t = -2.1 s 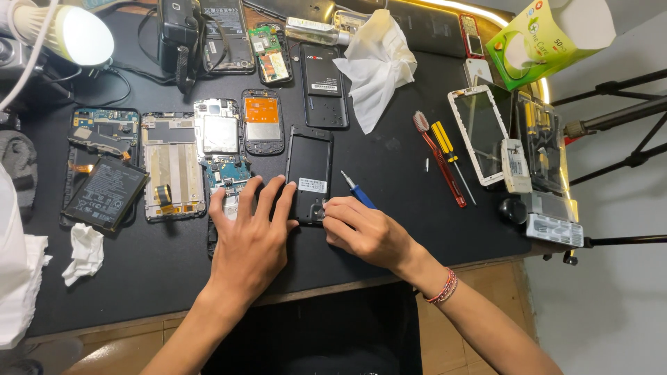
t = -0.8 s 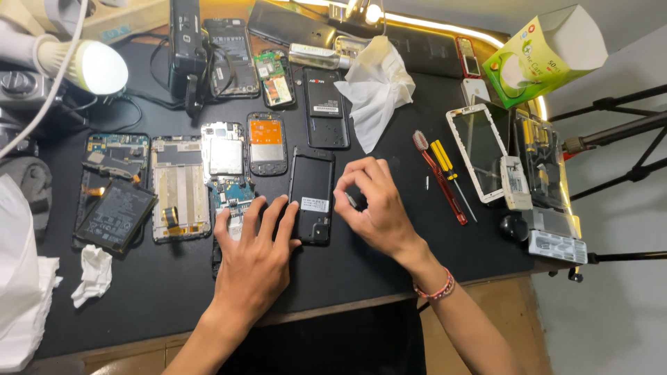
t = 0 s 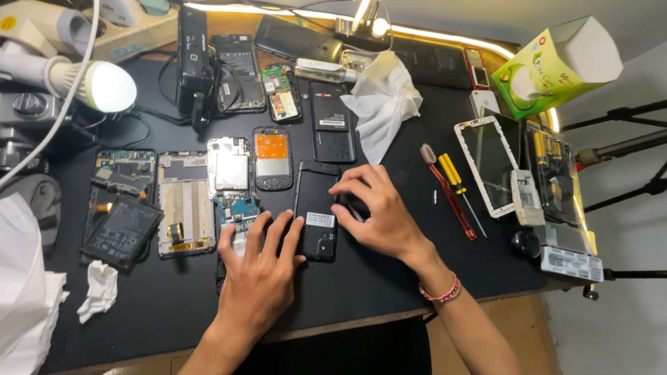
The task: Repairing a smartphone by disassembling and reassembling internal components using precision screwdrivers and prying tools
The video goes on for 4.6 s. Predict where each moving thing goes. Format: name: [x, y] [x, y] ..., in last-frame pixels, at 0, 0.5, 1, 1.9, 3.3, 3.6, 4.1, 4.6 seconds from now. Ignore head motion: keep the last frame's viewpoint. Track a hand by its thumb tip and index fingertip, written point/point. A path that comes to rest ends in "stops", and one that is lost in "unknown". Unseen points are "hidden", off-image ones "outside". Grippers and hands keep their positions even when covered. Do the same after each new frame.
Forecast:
black smartphone with white label: [317, 210] [315, 210] [318, 204] [326, 215] [325, 224] [326, 226] [326, 228] [302, 212]
left hand: [297, 254]/[297, 219] [301, 258]/[293, 217] [303, 205]/[306, 186] [311, 195]/[321, 198] [309, 200]/[307, 167] [310, 200]/[307, 167] [310, 203]/[306, 170] [276, 194]/[261, 157]
right hand: [335, 207]/[332, 193] [315, 263]/[323, 228] [319, 257]/[321, 232] [300, 281]/[324, 242] [299, 298]/[316, 257] [298, 302]/[316, 259] [307, 329]/[324, 266] [323, 194]/[326, 167]

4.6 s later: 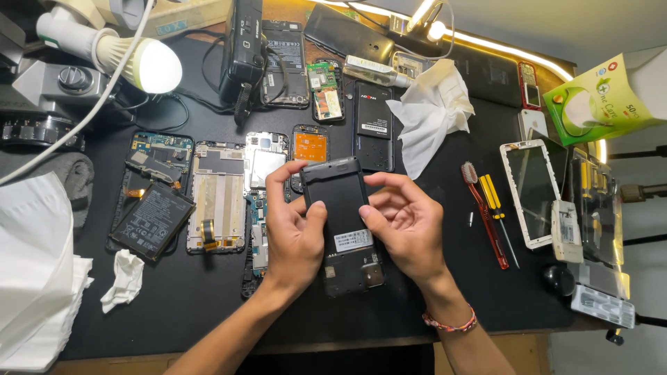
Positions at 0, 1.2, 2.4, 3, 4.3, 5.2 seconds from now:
black smartphone with white label: [343, 225] [351, 222] [361, 221] [361, 225] [392, 212] [495, 255]
left hand: [320, 203]/[309, 162] [326, 208]/[307, 174] [326, 212]/[328, 166] [357, 215]/[341, 156] [365, 213]/[364, 190] [487, 237]/[476, 246]
right hand: [366, 208]/[371, 179] [368, 200]/[368, 176] [374, 197]/[368, 180] [365, 196]/[357, 182] [435, 196]/[419, 172] [556, 239]/[547, 230]

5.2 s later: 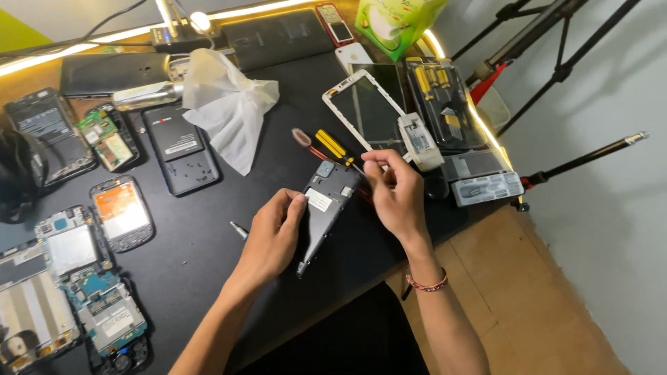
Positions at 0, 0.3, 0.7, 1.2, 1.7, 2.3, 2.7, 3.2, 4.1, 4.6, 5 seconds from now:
black smartphone with white label: [324, 210] [329, 218] [245, 224] [112, 237] [116, 239] [131, 245] [78, 258] [59, 276] [89, 267] [100, 265] [96, 267]
yellow-handled screwdriver: [349, 161] [350, 163] [359, 157] [200, 152] [210, 165] [221, 181] [215, 205] [197, 232] [175, 269] [172, 262] [178, 253]
left hand: [301, 200]/[308, 210] [318, 203]/[335, 214] [217, 212]/[238, 222] [100, 236]/[127, 222] [102, 236]/[121, 234] [104, 239]/[130, 231] [86, 268]/[65, 201] [68, 278]/[29, 209] [112, 270]/[66, 211] [123, 269]/[78, 213] [113, 272]/[80, 217]
right hand: [369, 166]/[362, 161] [367, 180]/[371, 180] [320, 172]/[318, 178] [122, 169]/[117, 171] [141, 180]/[135, 179] [137, 186]/[144, 182] [112, 216]/[123, 210] [71, 237]/[94, 224] [45, 252]/[62, 236] [43, 247]/[58, 238] [57, 243]/[74, 234]

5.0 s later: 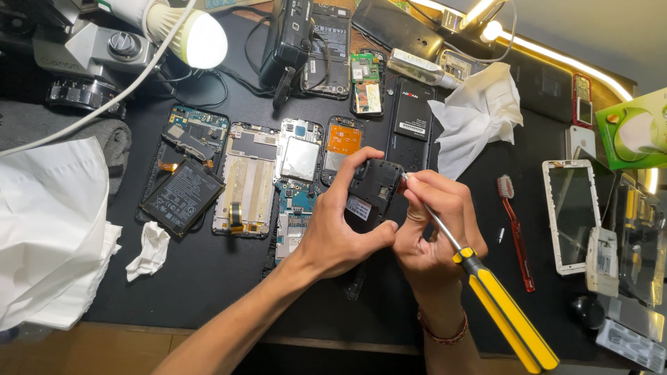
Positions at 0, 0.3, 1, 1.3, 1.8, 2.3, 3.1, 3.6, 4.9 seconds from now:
yellow-handled screwdriver: [466, 256] [506, 225] [508, 223] [503, 230] [487, 247] [505, 218] [505, 220] [499, 238] [504, 217]
left hand: [387, 226]/[384, 160] [393, 233]/[385, 164] [392, 227]/[383, 153] [395, 225]/[380, 150] [398, 226]/[374, 151] [397, 231]/[382, 159] [398, 221]/[380, 146] [393, 216]/[370, 145] [374, 176]/[360, 133]
right hand: [414, 191]/[413, 186] [421, 180]/[414, 181] [429, 184]/[419, 182] [421, 187]/[414, 185] [414, 187]/[408, 187] [423, 185]/[412, 183] [418, 192]/[412, 189] [411, 198]/[405, 198] [429, 190]/[416, 183]

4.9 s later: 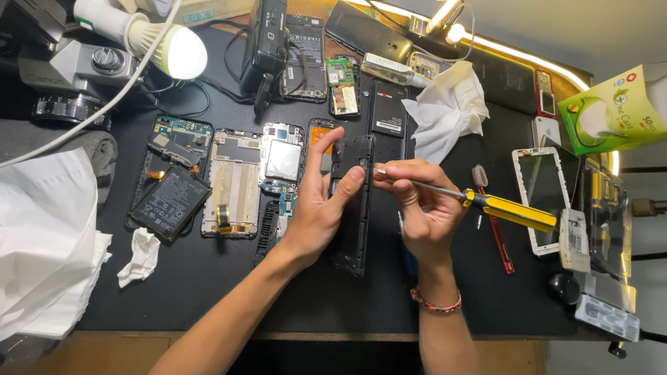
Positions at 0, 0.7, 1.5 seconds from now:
black smartphone with white label: [352, 204] [356, 157] [351, 157]
yellow-handled screwdriver: [470, 198] [484, 222] [474, 263]
left hand: [351, 170]/[338, 132] [351, 104]/[351, 128] [337, 113]/[346, 127]
right hand: [402, 179]/[391, 174] [413, 200]/[401, 194] [403, 217]/[394, 212]

